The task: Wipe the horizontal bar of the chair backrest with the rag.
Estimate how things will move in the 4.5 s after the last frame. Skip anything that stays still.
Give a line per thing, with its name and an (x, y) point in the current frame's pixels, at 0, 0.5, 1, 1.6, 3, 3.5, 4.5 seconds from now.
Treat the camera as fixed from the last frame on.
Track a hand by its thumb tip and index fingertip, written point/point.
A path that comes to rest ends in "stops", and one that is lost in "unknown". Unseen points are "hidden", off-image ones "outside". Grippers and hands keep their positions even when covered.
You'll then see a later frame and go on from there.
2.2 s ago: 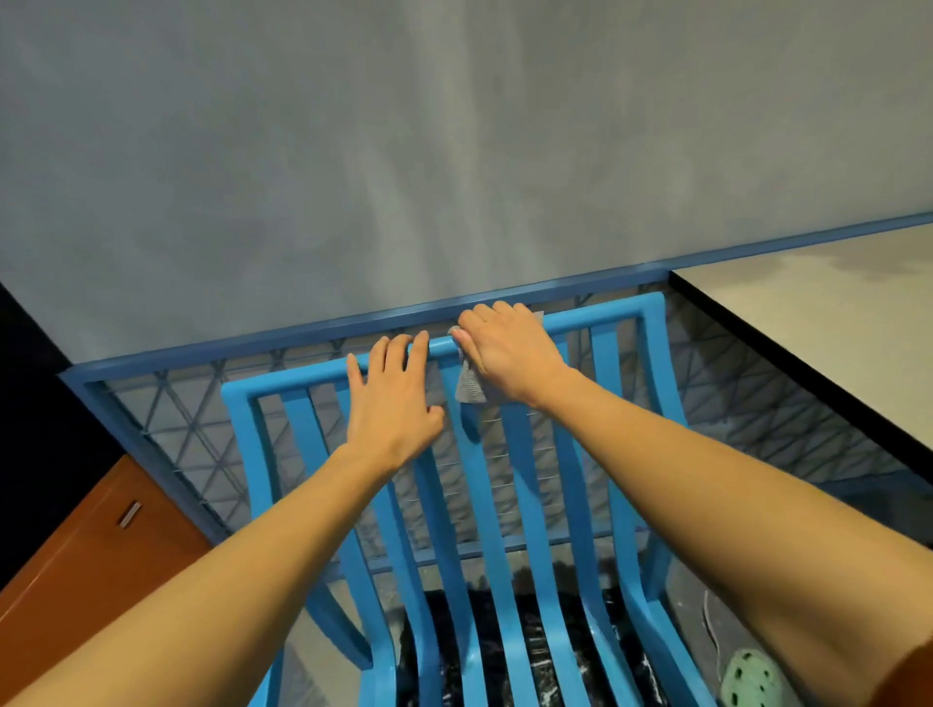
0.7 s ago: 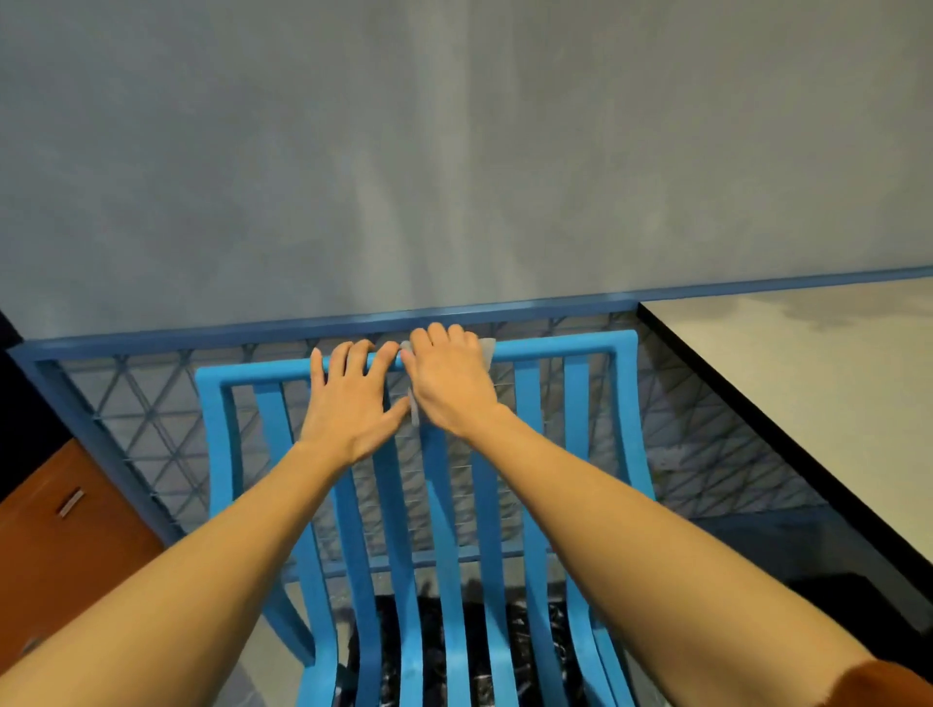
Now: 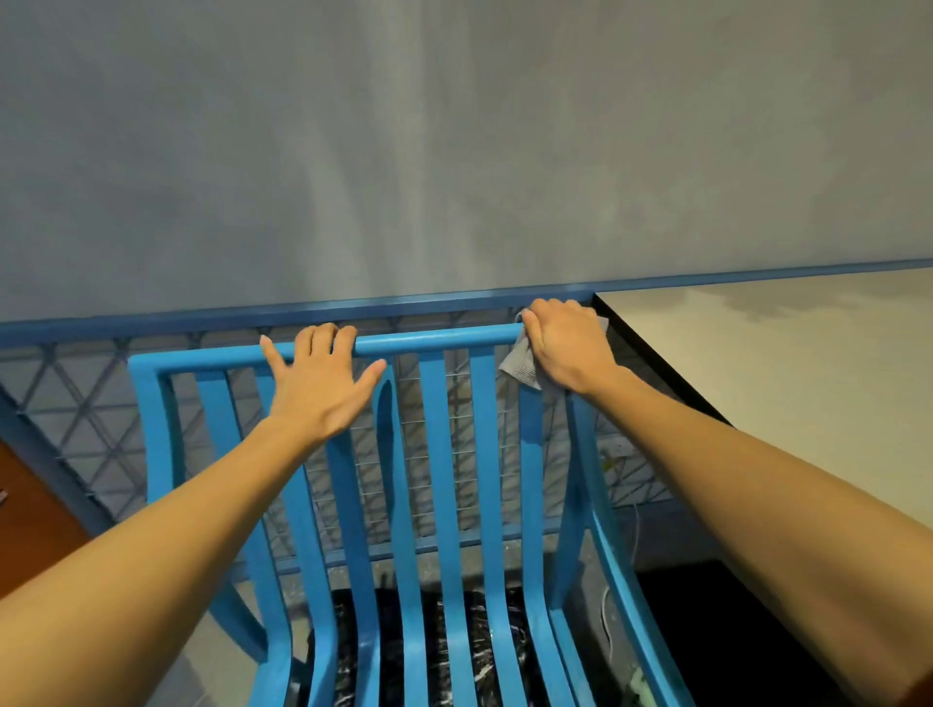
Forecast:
small grey rag: (525, 360) (394, 366) (385, 373) (524, 355) (214, 364) (257, 339) (506, 324)
left hand: (375, 357)/(349, 328) (372, 360)/(353, 315) (363, 373)/(352, 317) (489, 370)/(488, 311) (166, 314)/(211, 339) (144, 327)/(175, 354) (495, 317)/(483, 346)
right hand: (529, 313)/(535, 323) (411, 339)/(412, 334) (382, 352)/(381, 326) (517, 338)/(526, 321) (219, 329)/(243, 337) (172, 373)/(175, 339) (507, 304)/(517, 316)

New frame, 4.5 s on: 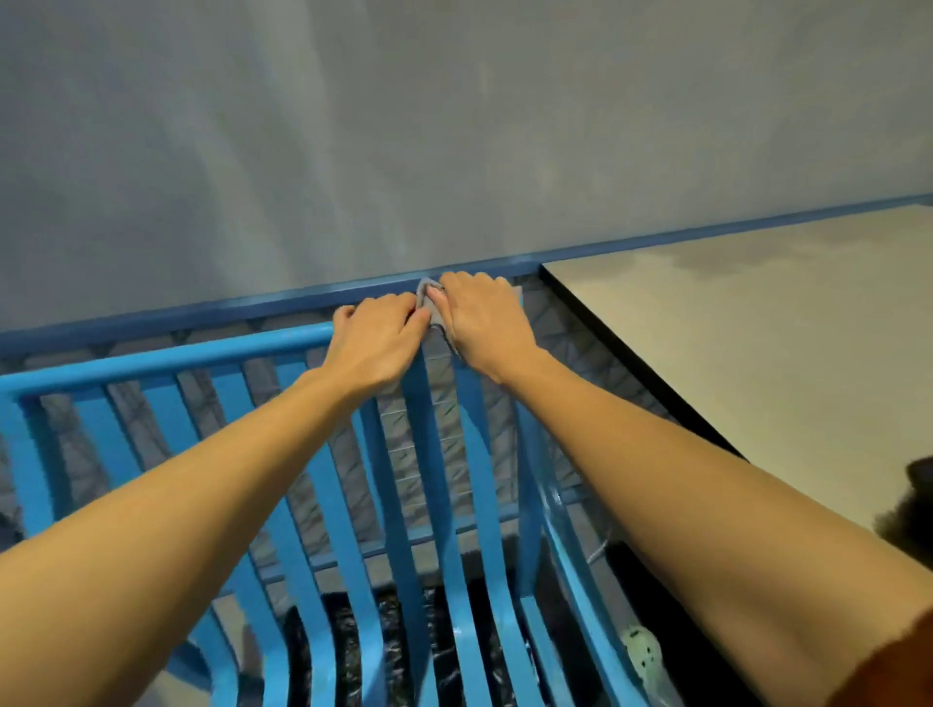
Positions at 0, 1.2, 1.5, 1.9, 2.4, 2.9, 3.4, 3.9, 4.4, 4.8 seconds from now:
small grey rag: (434, 306) (510, 402) (502, 287) (482, 287) (495, 294) (500, 300) (507, 367) (511, 408) (520, 418) (518, 440)
left hand: (419, 299)/(407, 333) (503, 317)/(488, 299) (501, 300)/(489, 292) (496, 296)/(479, 313) (502, 300)/(481, 311) (503, 305)/(483, 296) stops
right hand: (431, 283)/(449, 295) (520, 374)/(513, 383) (508, 282)/(500, 286) (506, 269)/(500, 301) (511, 267)/(493, 305) (524, 283)/(495, 319) (510, 342)/(509, 359) (508, 389)/(518, 398) (516, 398)/(532, 406) (516, 419)/(526, 425)

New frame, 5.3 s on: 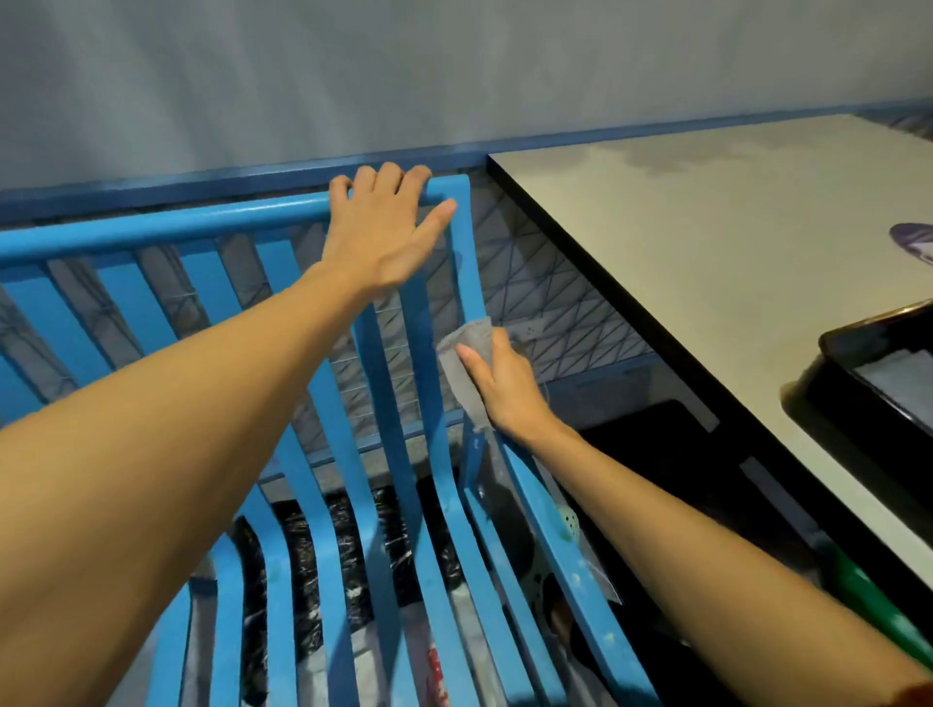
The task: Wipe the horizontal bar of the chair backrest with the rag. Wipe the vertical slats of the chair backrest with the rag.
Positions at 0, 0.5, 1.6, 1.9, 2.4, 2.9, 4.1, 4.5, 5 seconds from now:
small grey rag: (465, 364) (464, 333) (522, 499) (557, 585) (512, 486) (570, 619) (595, 647) outside (596, 648)
left hand: (444, 198)/(420, 173) (446, 223)/(421, 170) (465, 485)/(506, 410) (457, 478)/(512, 408) (463, 477)/(510, 406) (470, 476)/(510, 403) (566, 581)/(575, 515) (561, 587)/(571, 518) (556, 581)/(575, 517)
right hand: (465, 345)/(476, 350) (457, 319)/(474, 309) (516, 497)/(536, 487) (557, 581)/(574, 557) (508, 480)/(533, 460) (575, 619)/(594, 583) (589, 658)/(601, 629) outside (582, 612)/(582, 641)

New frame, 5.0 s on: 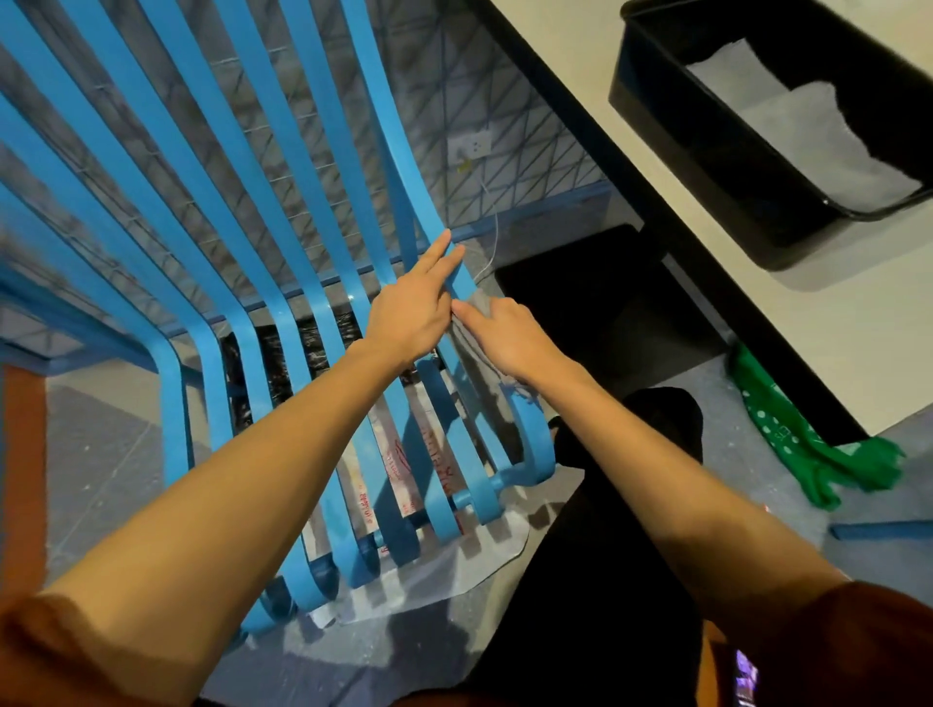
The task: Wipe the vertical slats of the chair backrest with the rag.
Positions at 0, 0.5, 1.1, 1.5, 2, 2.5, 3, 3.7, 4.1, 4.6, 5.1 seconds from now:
small grey rag: (471, 328) (551, 431) (543, 480) (525, 422) (486, 372) (469, 325) (494, 377) (426, 219) (468, 327) (444, 240) (405, 155)
left hand: (444, 288)/(462, 243) (448, 293)/(460, 245) (445, 298)/(462, 247) (444, 298)/(460, 247) (446, 300)/(461, 246) (438, 283)/(463, 242) (453, 272)/(462, 241) (421, 244)/(421, 228) (422, 274)/(455, 291) (443, 276)/(450, 235) (411, 172)/(419, 145)
right hand: (457, 298)/(464, 329) (553, 384)/(553, 411) (542, 463)/(543, 450) (533, 420)/(530, 407) (497, 421)/(492, 361) (478, 352)/(489, 287) (493, 403)/(520, 337) (432, 267)/(444, 196) (475, 358)/(489, 292) (440, 288)/(453, 223) (401, 186)/(414, 177)

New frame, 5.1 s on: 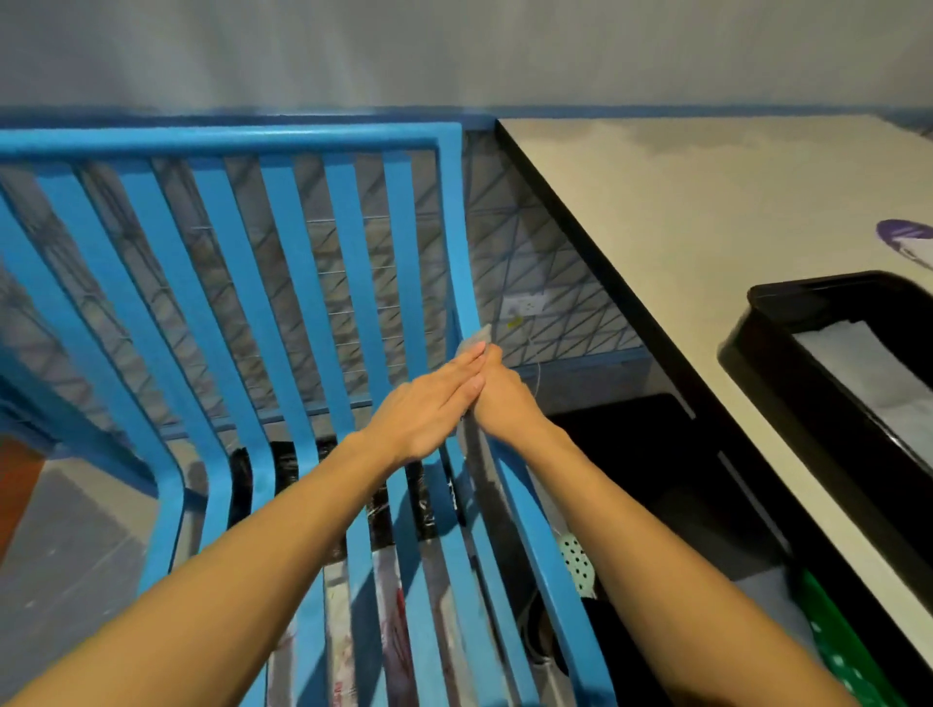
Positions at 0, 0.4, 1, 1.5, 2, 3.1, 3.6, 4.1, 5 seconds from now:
small grey rag: (475, 344) (488, 384) (533, 536) (512, 504) (557, 641) (461, 555) outside (459, 605) (495, 681)
left hand: (483, 374)/(493, 343) (495, 426)/(504, 393) (520, 585)/(549, 570) (502, 608)/(525, 599) (527, 622)/(552, 624) outside outside/(418, 687) outside/(439, 706) outside/(503, 699)
right hand: (466, 374)/(479, 363) (483, 417)/(490, 413) (535, 583)/(552, 524) (516, 538)/(542, 467) (554, 695)/(591, 604) (495, 586)/(475, 532) outside/(470, 703) (485, 623)/(478, 574) outside/(502, 686)

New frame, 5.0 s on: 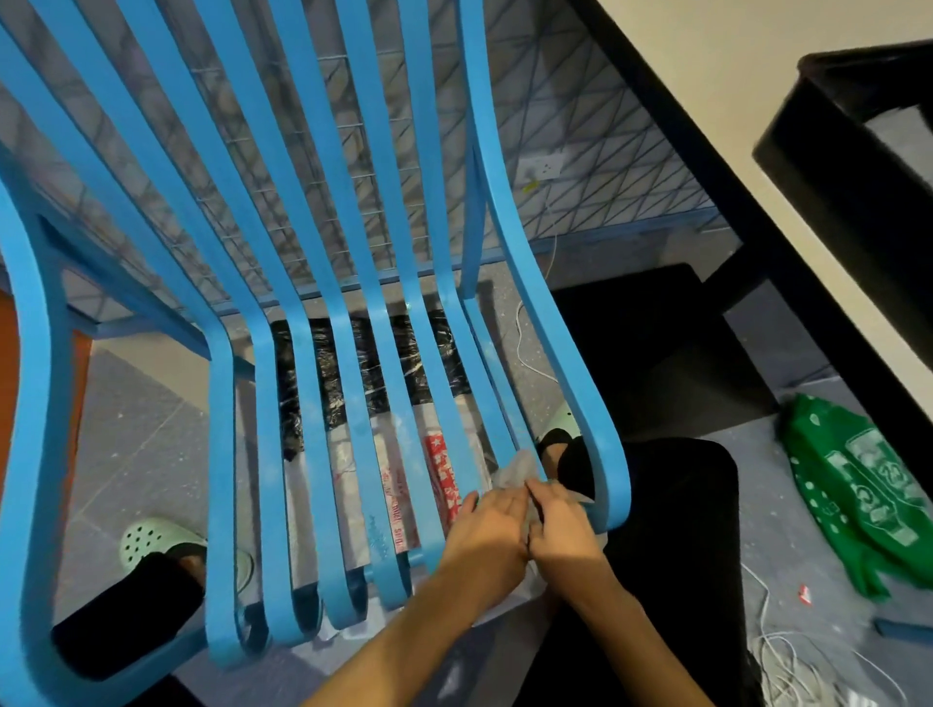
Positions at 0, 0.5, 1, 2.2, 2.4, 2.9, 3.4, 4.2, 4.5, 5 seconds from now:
small grey rag: (520, 474) (504, 438) (484, 413) (468, 359) (463, 340) (441, 295) (479, 396) (484, 361) (499, 386) (469, 334)
left hand: (527, 530)/(527, 487) (489, 474)/(503, 448) (478, 510)/(484, 466) (475, 393)/(475, 354) (457, 352)/(471, 331) (406, 269)/(401, 242) (460, 360)/(470, 342) (457, 378)/(464, 375) (484, 403)/(488, 396) (455, 340)/(460, 332)
right hand: (531, 515)/(526, 478) (515, 474)/(502, 454) (497, 445)/(480, 416) (484, 388)/(484, 363) (473, 371)/(471, 351) (460, 303)/(450, 294) (496, 417)/(486, 405) (512, 433)/(507, 426) (521, 417)/(512, 424) (478, 403)/(484, 388)

